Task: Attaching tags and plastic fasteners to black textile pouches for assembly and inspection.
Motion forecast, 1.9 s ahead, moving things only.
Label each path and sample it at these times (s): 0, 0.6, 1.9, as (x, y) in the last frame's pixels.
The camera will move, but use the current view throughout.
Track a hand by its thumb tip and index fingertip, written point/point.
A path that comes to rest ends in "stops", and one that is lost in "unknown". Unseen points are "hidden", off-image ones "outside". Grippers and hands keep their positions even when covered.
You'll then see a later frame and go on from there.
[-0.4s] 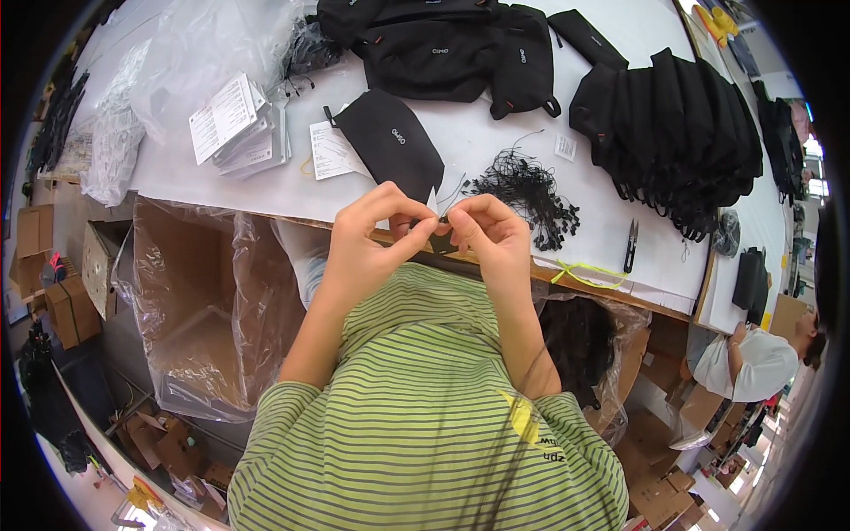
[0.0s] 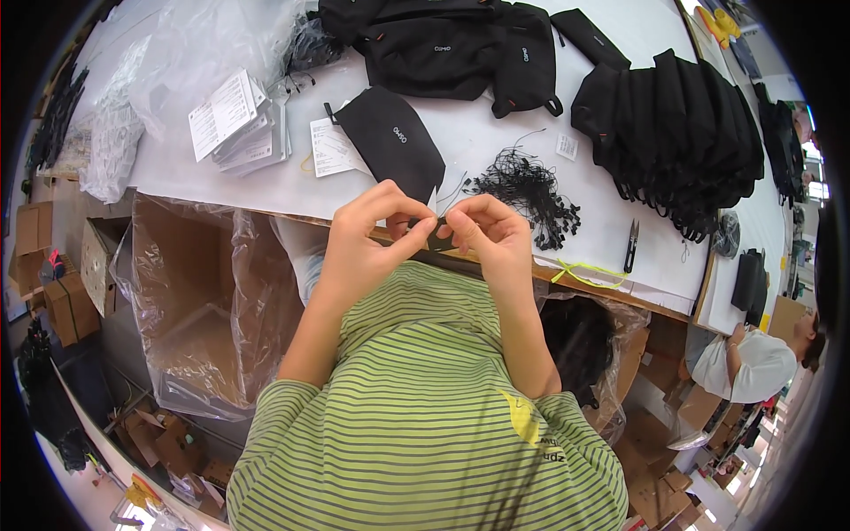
black zip pouch with white logo: (393, 141) (393, 141) (442, 212)
black string fastener with hang tags: (441, 219) (439, 222) (502, 262)
left hand: (428, 227)/(427, 218) (429, 229)/(427, 220) (422, 221)/(423, 196)
right hand: (453, 214)/(450, 214) (447, 219)/(447, 218) (482, 207)/(472, 194)

